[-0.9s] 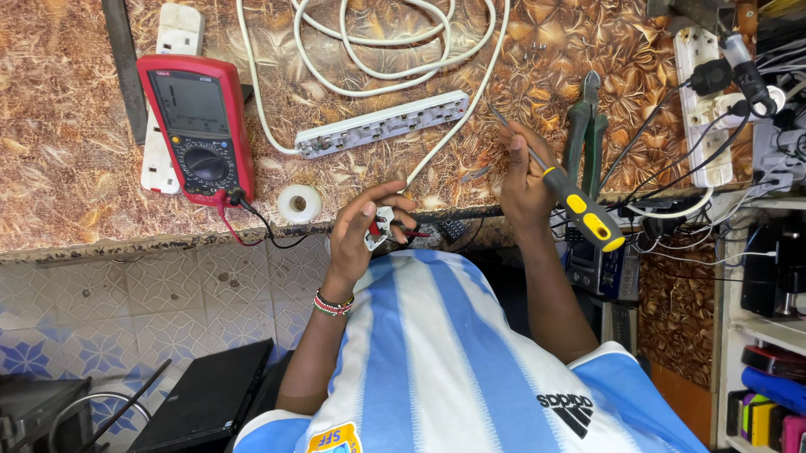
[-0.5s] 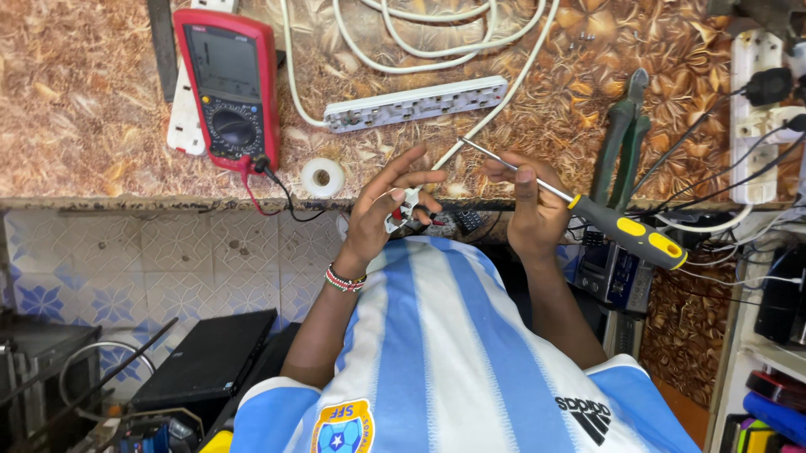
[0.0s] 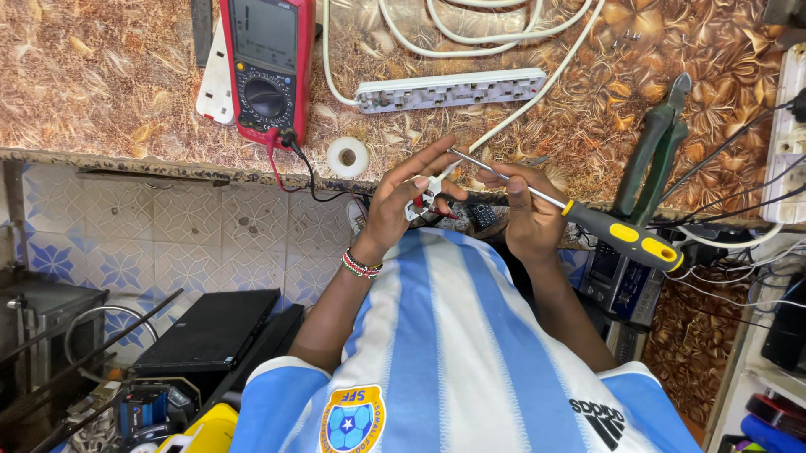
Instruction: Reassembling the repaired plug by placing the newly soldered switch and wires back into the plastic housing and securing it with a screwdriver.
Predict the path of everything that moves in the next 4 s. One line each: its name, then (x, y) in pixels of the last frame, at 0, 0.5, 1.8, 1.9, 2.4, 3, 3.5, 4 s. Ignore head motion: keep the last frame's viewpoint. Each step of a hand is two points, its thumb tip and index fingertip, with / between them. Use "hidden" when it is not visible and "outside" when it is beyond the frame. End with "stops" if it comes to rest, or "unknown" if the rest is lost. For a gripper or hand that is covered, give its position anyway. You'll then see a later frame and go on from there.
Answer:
white electrical plug with red fuse: (423, 199) (424, 199) (414, 194) (415, 194) (416, 193) (414, 193) stops
grey and yellow screwdriver: (578, 214) (576, 218) (568, 239) (564, 238) (559, 222) (549, 217) (543, 229) (541, 223)
left hand: (425, 190)/(450, 145) (429, 191)/(452, 145) (409, 175)/(445, 144) (410, 176)/(446, 146) (412, 175)/(446, 154) (410, 175)/(445, 162) (408, 176)/(443, 165) (403, 173)/(440, 167)
right hand: (517, 186)/(497, 174) (513, 188)/(494, 177) (495, 223)/(491, 217) (492, 223)/(488, 216) (477, 207)/(480, 216) (457, 206)/(450, 203) (454, 216)/(440, 219) (452, 218)/(448, 196)

